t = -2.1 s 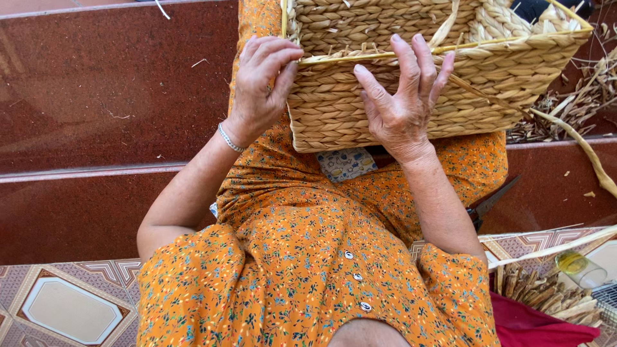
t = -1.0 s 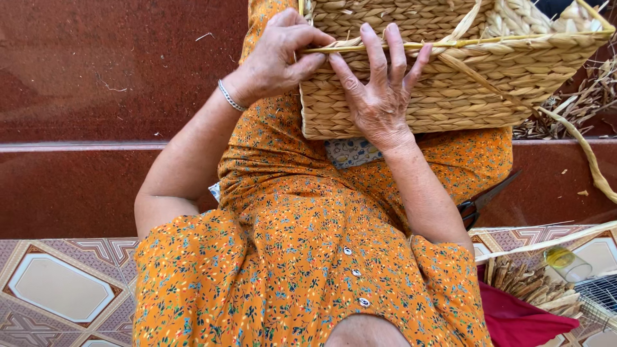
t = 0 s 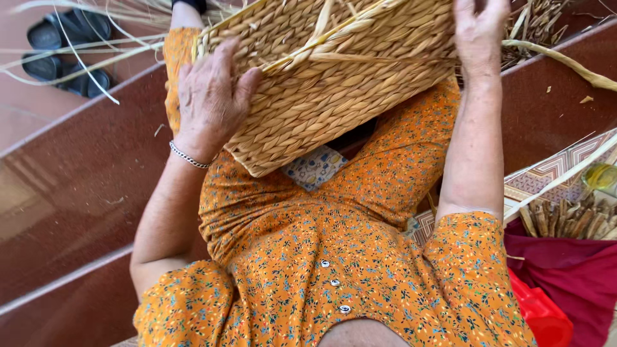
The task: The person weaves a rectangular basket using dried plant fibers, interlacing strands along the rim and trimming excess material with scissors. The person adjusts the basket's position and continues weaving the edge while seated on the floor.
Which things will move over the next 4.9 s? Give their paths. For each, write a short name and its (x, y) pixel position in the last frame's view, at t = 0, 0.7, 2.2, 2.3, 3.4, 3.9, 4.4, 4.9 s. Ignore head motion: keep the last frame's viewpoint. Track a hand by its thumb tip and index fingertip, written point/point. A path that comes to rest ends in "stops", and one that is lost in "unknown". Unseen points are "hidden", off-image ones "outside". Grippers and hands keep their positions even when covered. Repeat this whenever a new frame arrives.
rectangular woven fiber basket: (328, 67) (347, 63) (347, 49) (344, 50) (305, 54) (311, 52) (315, 43) (314, 48)
left hand: (256, 76)/(240, 54) (257, 78)/(246, 80) (367, 34)/outside (351, 36)/(362, 5) (340, 57)/(370, 26) (354, 43)/(359, 24) (318, 64)/(324, 29) (331, 39)/(340, 25)

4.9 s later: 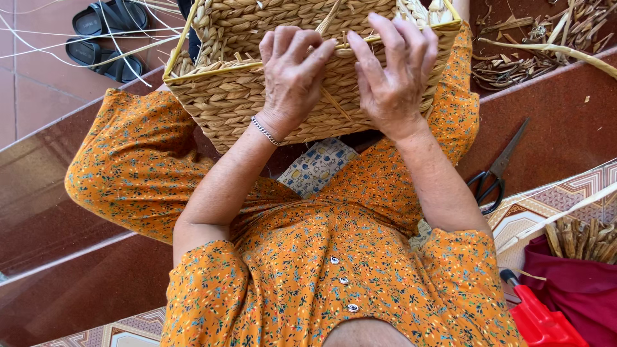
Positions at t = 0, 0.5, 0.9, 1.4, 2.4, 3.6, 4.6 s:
left hand: (324, 53)/(332, 40) (324, 85)/(338, 49) (325, 91)/(339, 55) (323, 90)/(337, 59) (328, 73)/(332, 47) (351, 48)/(337, 43) (349, 54)/(341, 52)
right hand: (362, 60)/(353, 36) (367, 62)/(362, 50) (370, 75)/(353, 55) (358, 79)/(352, 57) (343, 70)/(342, 44) (365, 77)/(367, 52) (359, 79)/(366, 58)

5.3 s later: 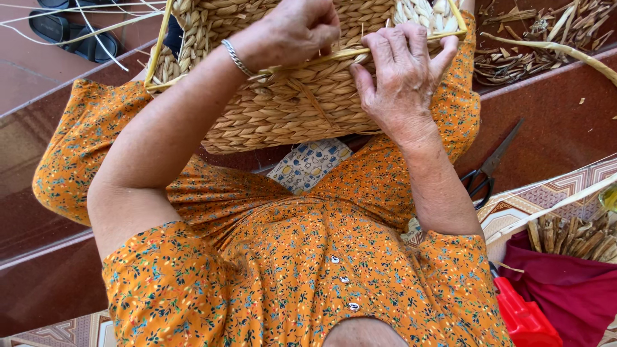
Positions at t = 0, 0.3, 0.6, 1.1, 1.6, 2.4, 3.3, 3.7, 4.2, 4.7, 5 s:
rectangular woven fiber basket: (304, 62) (304, 61) (308, 61) (312, 62) (311, 55) (342, 96) (320, 133) (311, 127) (312, 126) (311, 120) (314, 122)
left hand: (335, 31)/(331, 39) (328, 48)/(319, 49) (330, 55)/(329, 51) (191, 50)/(169, 21) (159, 54)/(162, 37) (171, 83)/(175, 59) (230, 142)/(210, 126) (358, 127)/(394, 100) (356, 119)/(366, 107) (376, 101)/(393, 88) (372, 109)/(393, 85)
right hand: (360, 72)/(369, 44) (362, 69)/(373, 27) (370, 58)/(394, 22) (447, 41)/(462, 12) (456, 26)/(459, 2) (270, 210)/(279, 176) (399, 148)/(424, 132) (390, 136)/(401, 119) (388, 132)/(386, 119) (385, 130)/(403, 114) (388, 124)/(397, 102)

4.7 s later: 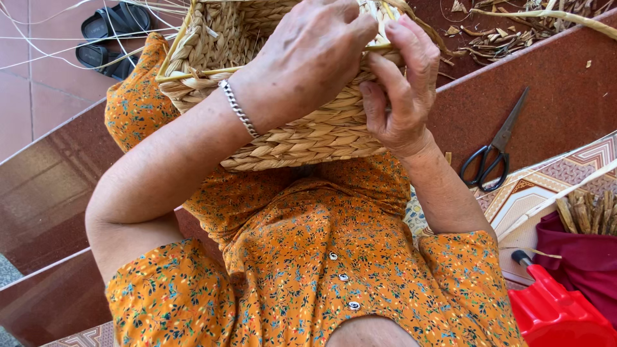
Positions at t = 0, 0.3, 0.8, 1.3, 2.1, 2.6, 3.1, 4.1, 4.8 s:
rectangular woven fiber basket: (287, 77) (288, 77) (297, 76) (299, 75) (312, 70) (310, 68) (303, 57) (310, 51) (290, 70)
left hand: (350, 51)/(363, 33) (342, 54)/(355, 21) (289, 101)/(304, 67) (288, 120)/(298, 87) (268, 109)/(274, 75) (260, 127)/(265, 92) (218, 74)/(231, 37) (227, 92)/(226, 53) (193, 123)/(175, 94)
right hand: (362, 79)/(374, 55) (365, 74)/(368, 46) (346, 100)/(328, 88) (343, 101)/(319, 88) (323, 104)/(299, 86) (322, 109)/(294, 90) (306, 99)/(290, 82) (284, 73)/(258, 53) (363, 133)/(395, 86)

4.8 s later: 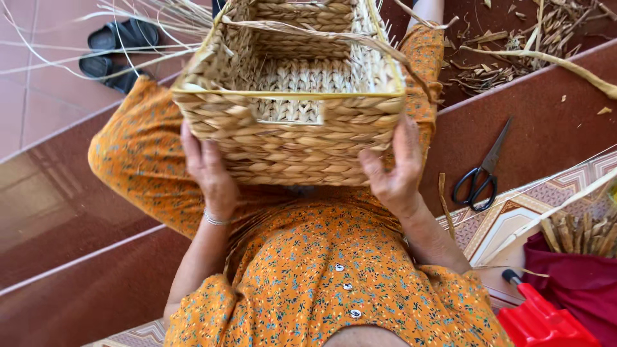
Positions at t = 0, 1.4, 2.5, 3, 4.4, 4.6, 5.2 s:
rectangular woven fiber basket: (297, 92) (313, 85) (316, 72) (340, 67) (326, 65) (321, 65) (315, 67)
left hand: (207, 137)/(191, 110) (170, 113)/(165, 97) (265, 76)/(269, 60) (363, 40)/(391, 7) (340, 70)/(355, 41) (321, 73)/(322, 42) (321, 79)/(332, 43)
right hand: (363, 149)/(391, 108) (482, 9)/(475, 4) (424, 18)/(433, 7) (416, 29)/(415, 11) (417, 42)/(395, 17) (391, 49)/(379, 28) (369, 65)/(349, 45)

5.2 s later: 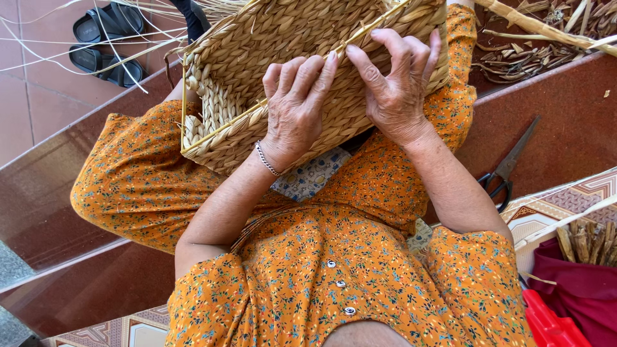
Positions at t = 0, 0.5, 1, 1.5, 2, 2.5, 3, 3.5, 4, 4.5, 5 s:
rectangular woven fiber basket: (313, 75) (315, 73) (311, 68) (302, 73) (287, 87) (287, 88) (289, 89) (282, 89) (283, 93) (289, 90) (288, 84)
left hand: (320, 87)/(331, 52) (321, 105)/(325, 69) (325, 94)/(327, 55) (300, 134)/(305, 112) (231, 141)/(222, 124) (223, 151)/(219, 131) (222, 150)/(221, 130) (216, 151)/(203, 143) (218, 153)/(209, 141) (235, 161)/(222, 137) (257, 145)/(227, 121)
right hand: (373, 70)/(350, 51) (359, 65)/(346, 46) (360, 62)/(345, 40) (361, 67)/(338, 46) (297, 108)/(274, 92) (302, 104)/(274, 98) (299, 103)/(279, 104) (292, 113)/(271, 106) (284, 111)/(262, 112) (284, 107)/(260, 103) (281, 115)/(256, 108)

